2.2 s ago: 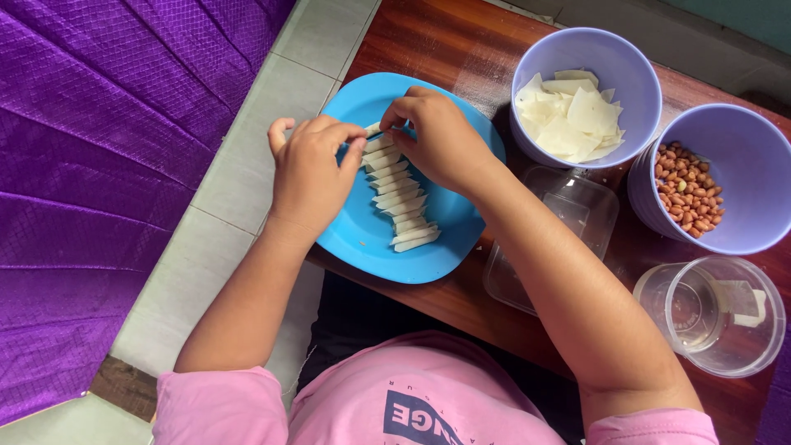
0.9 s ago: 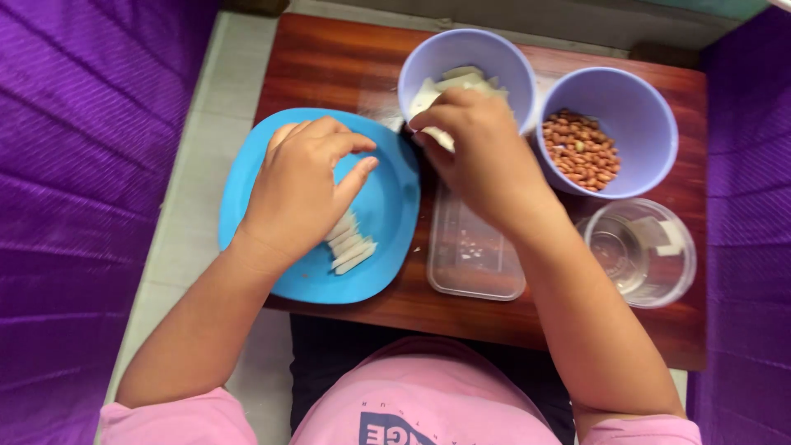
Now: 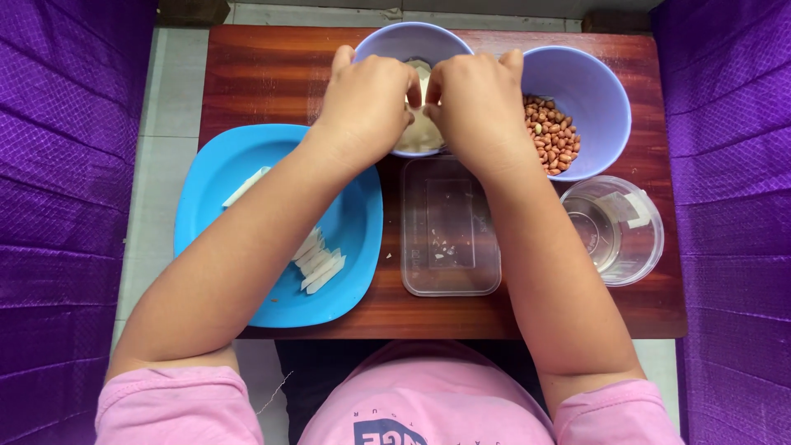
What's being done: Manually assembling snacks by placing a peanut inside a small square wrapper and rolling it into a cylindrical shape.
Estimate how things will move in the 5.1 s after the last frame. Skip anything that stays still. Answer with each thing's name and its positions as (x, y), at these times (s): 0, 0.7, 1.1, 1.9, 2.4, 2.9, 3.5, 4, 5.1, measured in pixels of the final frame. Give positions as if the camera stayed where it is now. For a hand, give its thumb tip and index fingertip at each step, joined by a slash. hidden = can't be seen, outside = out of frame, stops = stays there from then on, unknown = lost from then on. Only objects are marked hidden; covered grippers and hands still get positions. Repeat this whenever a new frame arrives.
small square white wrapper: (421, 99) (438, 131) (463, 230) (458, 241) (460, 242) (461, 240) (483, 240) stops
left hand: (398, 112)/(409, 110) (428, 133)/(435, 133) (455, 256)/(461, 251) (455, 264)/(450, 260) (445, 261)/(454, 245) (455, 262)/(457, 247) (484, 240)/(480, 228) (516, 118)/(517, 120) (515, 187)/(513, 177)
right hand: (432, 107)/(435, 109) (452, 121)/(444, 114) (478, 247)/(471, 240) (474, 277)/(467, 268) (473, 273)/(465, 255) (471, 271)/(466, 254) (553, 264)/(553, 238) (557, 145)/(556, 143) (547, 215)/(552, 193)

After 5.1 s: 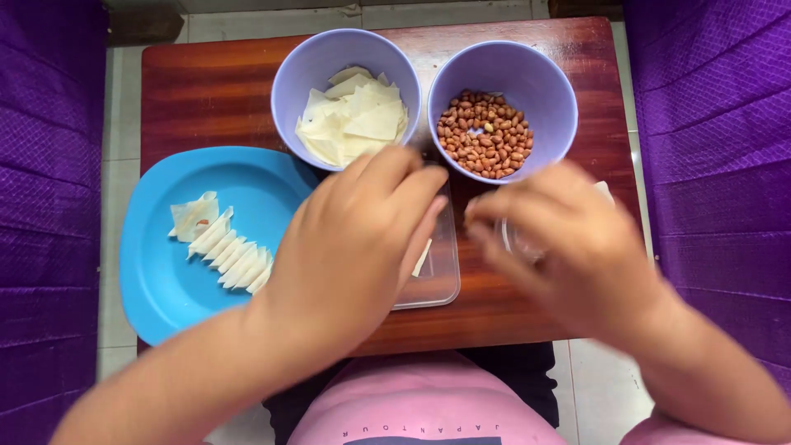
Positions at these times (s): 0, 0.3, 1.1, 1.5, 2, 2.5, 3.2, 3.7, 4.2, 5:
small square white wrapper: (421, 257) (406, 252) (408, 245) (411, 245) (409, 245) (410, 247) (405, 248) (406, 248) stops
left hand: (434, 203)/(430, 193) (404, 294)/(413, 251) (402, 272)/(414, 234) (399, 271)/(415, 232) (408, 279)/(414, 235) (399, 269)/(410, 234) (403, 271)/(406, 269) stops
right hand: (474, 229)/(475, 206) (418, 286)/(419, 267) (423, 272)/(415, 266) (415, 274)/(409, 268) (413, 271)/(406, 264) (418, 269)/(410, 262) (415, 261)/(417, 259) (415, 269)/(412, 261) stops

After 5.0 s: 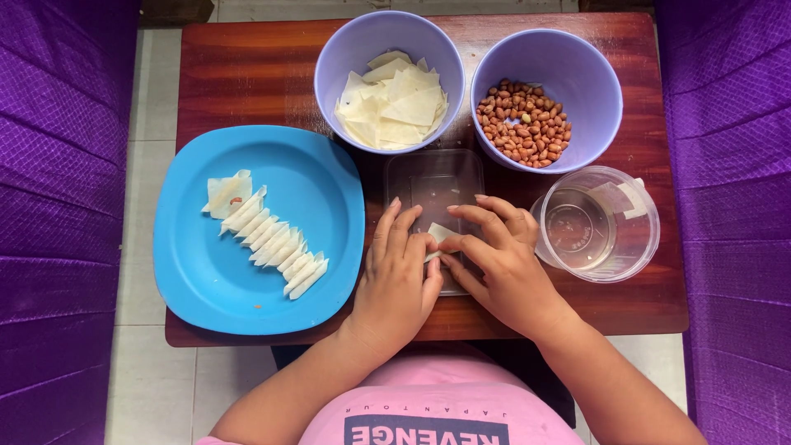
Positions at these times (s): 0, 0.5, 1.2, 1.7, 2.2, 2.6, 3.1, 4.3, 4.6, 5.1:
left hand: (435, 261)/(431, 253) (435, 253)/(433, 241) (435, 250)/(431, 240) (432, 251)/(433, 235) (432, 252)/(434, 229) (432, 250)/(433, 237) (432, 249)/(434, 238) (434, 256)/(440, 248) stops
right hand: (443, 257)/(446, 249) (446, 247)/(445, 243) (445, 249)/(448, 243) (445, 249)/(448, 245) (444, 246)/(445, 239) (443, 246)/(443, 237) (442, 247)/(445, 241) (539, 257)/(576, 268) (538, 242)/(565, 258) (474, 254)/(451, 232)

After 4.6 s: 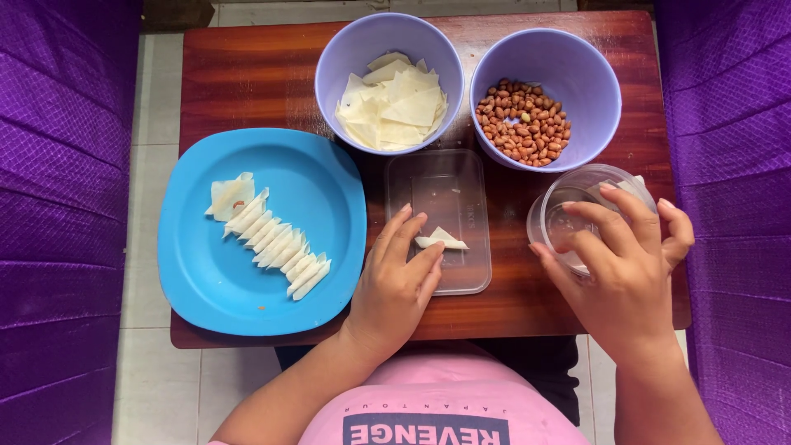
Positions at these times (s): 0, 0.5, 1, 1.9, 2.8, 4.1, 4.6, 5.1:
left hand: (434, 255)/(440, 247) (435, 255)/(440, 243) (433, 255)/(441, 242) (436, 254)/(438, 241) (434, 245)/(434, 235) (432, 242)/(427, 238) (432, 243)/(429, 235) (439, 246)/(437, 234)
right hand: (536, 239)/(564, 255) (473, 251)/(450, 230) (468, 244)/(440, 230) (448, 248)/(446, 239) (447, 239)/(443, 232) (444, 239)/(442, 230) (444, 240)/(444, 235) (447, 241)/(446, 238)

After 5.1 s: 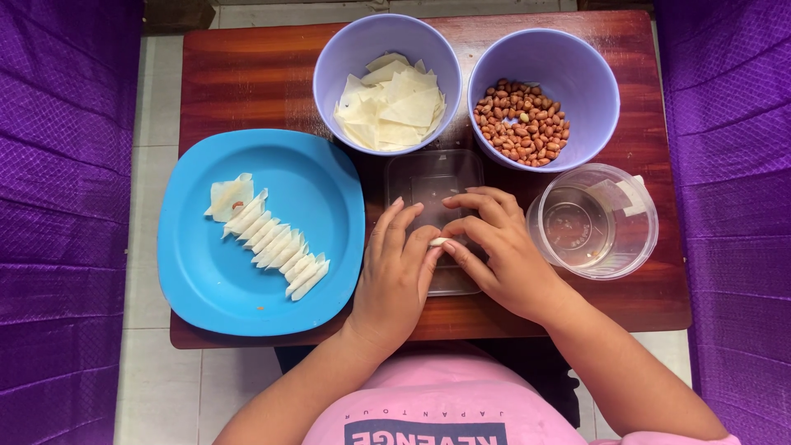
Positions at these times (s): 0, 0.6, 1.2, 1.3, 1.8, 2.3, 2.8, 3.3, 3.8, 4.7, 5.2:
small square white wrapper: (439, 242) (430, 250) (411, 280) (395, 287) (297, 277) (299, 268) stops
left hand: (438, 247)/(436, 235) (445, 254)/(441, 246) (410, 291)/(409, 256) (392, 298)/(386, 268) (280, 298)/(272, 284) (276, 281)/(273, 278) (279, 274)/(273, 270) (206, 196)/(201, 192) (212, 196)/(208, 197) (435, 245)/(450, 219) (447, 257)/(448, 236)
right hand: (446, 242)/(445, 239) (451, 250)/(440, 243) (426, 285)/(410, 266) (408, 295)/(394, 276) (291, 291)/(282, 284) (292, 271)/(293, 266) (292, 267)/(293, 256) (246, 218)/(238, 207) (234, 205)/(229, 202) (457, 270)/(448, 257) (465, 258)/(459, 243)

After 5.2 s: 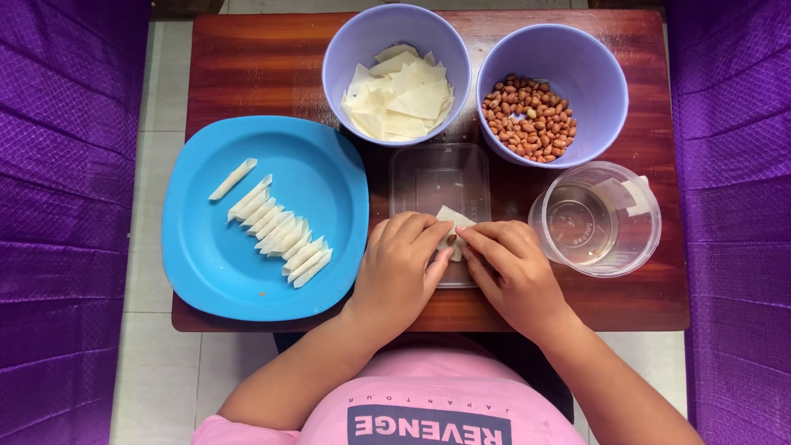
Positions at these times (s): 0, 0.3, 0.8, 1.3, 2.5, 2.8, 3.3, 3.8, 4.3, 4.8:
left hand: (448, 249)/(450, 228) (451, 260)/(449, 220) (447, 264)/(452, 217) (446, 249)/(447, 239) (446, 259)/(451, 255) (444, 255)/(450, 249) (447, 254)/(451, 248) stops
right hand: (466, 251)/(461, 235) (460, 251)/(456, 240) (455, 253)/(447, 243) (460, 257)/(451, 244) (463, 247)/(457, 244) (465, 244)/(457, 229) (457, 252)/(459, 243) stops

